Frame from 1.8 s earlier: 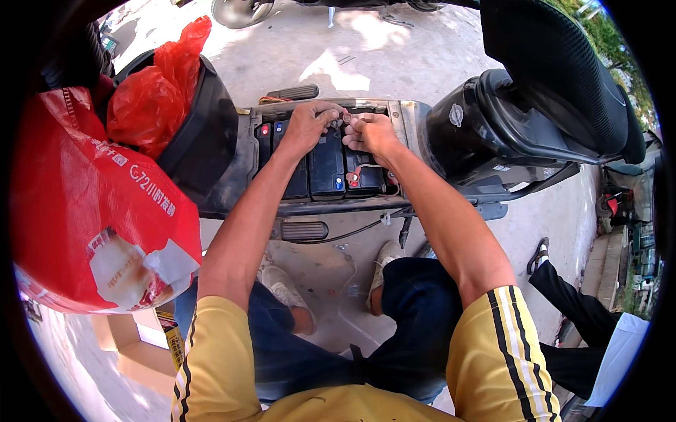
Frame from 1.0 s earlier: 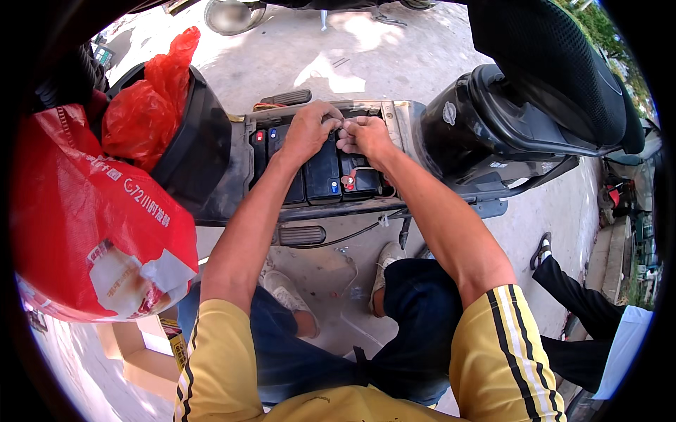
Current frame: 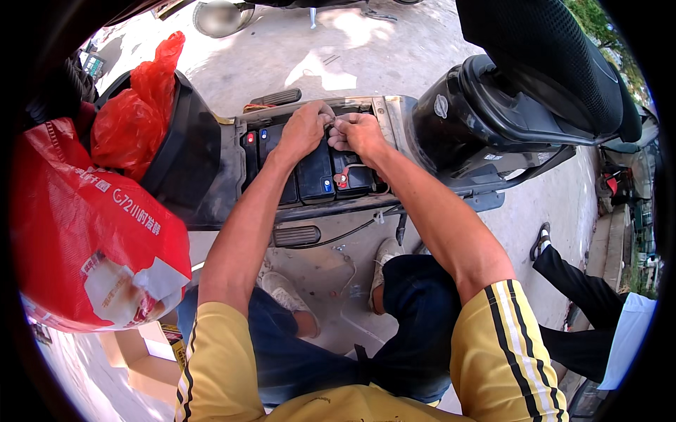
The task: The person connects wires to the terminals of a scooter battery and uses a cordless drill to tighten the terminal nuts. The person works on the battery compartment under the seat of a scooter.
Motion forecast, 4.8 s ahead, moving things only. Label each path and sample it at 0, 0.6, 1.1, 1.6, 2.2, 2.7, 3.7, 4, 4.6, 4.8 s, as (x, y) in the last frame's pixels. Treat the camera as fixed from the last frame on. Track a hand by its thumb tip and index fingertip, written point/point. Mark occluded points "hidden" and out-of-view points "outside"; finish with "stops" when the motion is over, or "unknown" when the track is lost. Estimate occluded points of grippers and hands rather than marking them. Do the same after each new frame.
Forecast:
black and green cordless drill: hidden hidden hidden hidden hidden hidden (429, 308) (491, 289) (404, 124) (381, 115)
short grey jumper wire with terminal caps: (332, 121) (337, 109) (336, 117) (337, 118) (336, 119) (313, 117) (321, 126) (330, 126) stops
right hand: (336, 121)/(332, 124) (335, 117)/(333, 120) (342, 119)/(337, 123) (342, 119)/(337, 122) (344, 125)/(341, 124) (469, 170)/(472, 152) (423, 321)/(433, 320) (474, 305)/(477, 297) (395, 156)/(400, 159) (375, 143)/(378, 144)

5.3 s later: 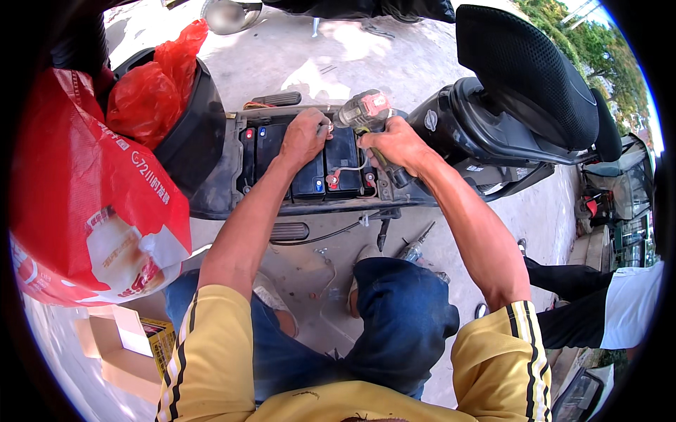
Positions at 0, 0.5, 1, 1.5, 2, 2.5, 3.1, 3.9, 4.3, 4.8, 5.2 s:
black and green cordless drill: (369, 118) (359, 109) (350, 102) (355, 96) (351, 95) (351, 95) (346, 95) (344, 95) (345, 95) (347, 97) (362, 89)
right hand: (361, 142)/(364, 145) (358, 135)/(363, 139) (354, 128)/(356, 129) (355, 123)/(360, 125) (352, 122)/(359, 124) (355, 124)/(357, 123) (351, 125)/(359, 124) (357, 124)/(362, 124) (359, 124)/(364, 124) (367, 128)/(367, 128) (375, 124)/(381, 119)

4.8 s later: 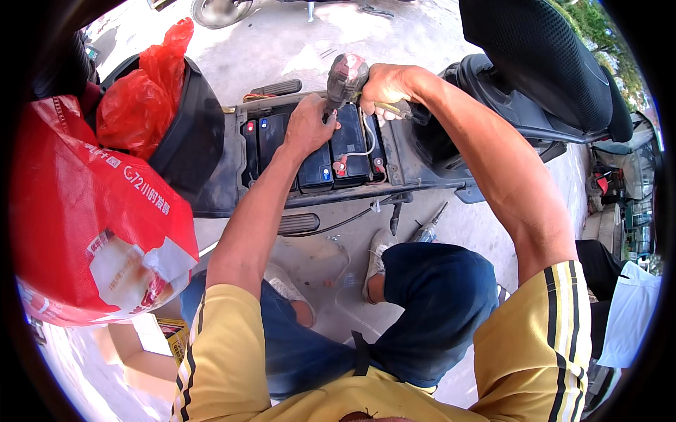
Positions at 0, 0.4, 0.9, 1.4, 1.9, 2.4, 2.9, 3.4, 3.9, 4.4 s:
black and green cordless drill: (350, 80) (365, 71) (496, 235) hidden hidden hidden hidden hidden hidden hidden
short grey jumper wire with terminal caps: hidden (334, 114) (326, 111) (325, 110) (325, 110) (326, 107) (316, 104) (321, 105) (325, 104) (319, 107)
left hand: (335, 116)/(331, 107) (336, 122)/(332, 107) (330, 112)/(328, 110) (329, 109)/(328, 105) (325, 108)/(324, 108) (321, 127)/(329, 105) (314, 109)/(308, 111) (313, 109)/(308, 109) (324, 112)/(314, 112) (377, 261)/(379, 255)
right hand: (372, 111)/(373, 111) (381, 107)/(387, 102) (476, 259)/(484, 244) (411, 320)/(417, 317) (403, 324)/(409, 321) (405, 323)/(411, 320) (410, 320)/(417, 317) (417, 322)/(425, 318) (478, 307)/(487, 302) (428, 258)/(419, 243)

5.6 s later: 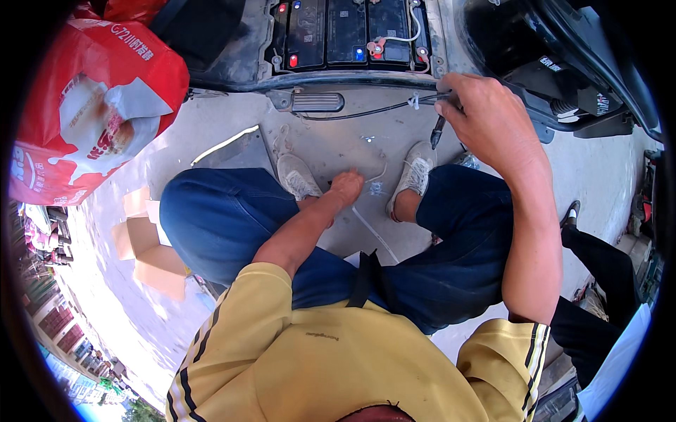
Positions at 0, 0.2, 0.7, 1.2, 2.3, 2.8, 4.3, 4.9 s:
grey jumper wire with pink and grey caps: (381, 172) (391, 177) (351, 151) (343, 132) (339, 118) (343, 144) (361, 165) (366, 109)
left hand: (354, 189)/(356, 183) (355, 184)/(360, 181) (337, 164)/(337, 146) (314, 122)/(325, 124) (307, 120)/(313, 116) (349, 153)/(353, 134) (356, 146)/(360, 141) (335, 110)/(344, 102)
right hand: (447, 103)/(453, 95) (438, 108)/(443, 96) (365, 159)/(364, 147) (370, 146)/(365, 135) (363, 129)/(358, 111) (337, 198)/(332, 190) (386, 175)/(384, 173) (386, 117)/(386, 105)

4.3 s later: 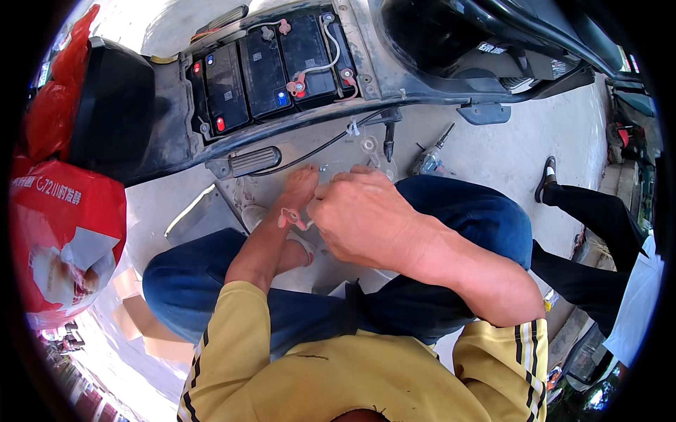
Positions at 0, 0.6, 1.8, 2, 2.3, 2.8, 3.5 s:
grey jumper wire with pink and grey caps: (307, 225) (286, 188) (288, 186) (284, 187) (286, 186) (236, 102) (238, 121)
left hand: (311, 177)/(313, 170) (253, 202)/(259, 191) (257, 179)/(252, 164) (255, 179)/(248, 152) (265, 179)/(265, 171) (212, 101)/(214, 105) (218, 117)/(212, 120)
right hand: (336, 224)/(333, 222) (308, 186)/(306, 170) (319, 190)/(306, 182) (317, 191)/(302, 182) (318, 192)/(307, 184) (256, 99)/(247, 96) (253, 119)/(246, 115)

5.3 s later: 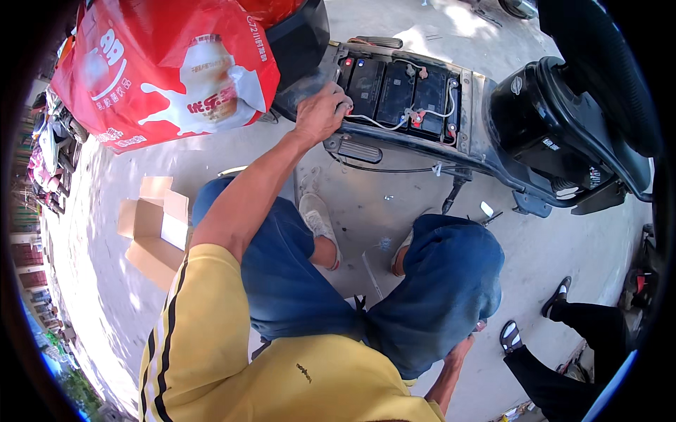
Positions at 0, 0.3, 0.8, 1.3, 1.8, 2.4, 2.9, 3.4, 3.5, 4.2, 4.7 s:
black and green cordless drill: hidden (582, 270) (406, 94) (394, 90) (373, 79) (371, 73) (367, 73) stops
left hand: (351, 105)/(353, 104) (358, 104)/(362, 103) (357, 107)/(360, 105) (359, 107)/(360, 103) (359, 106)/(356, 104) (359, 114)/(355, 98) stops
right hand: (463, 325)/(466, 324) (554, 287)/(564, 259) (404, 126)/(412, 130) (392, 118)/(403, 126) (384, 109)/(399, 118) (383, 106)/(395, 112) (381, 105)/(394, 112) stops

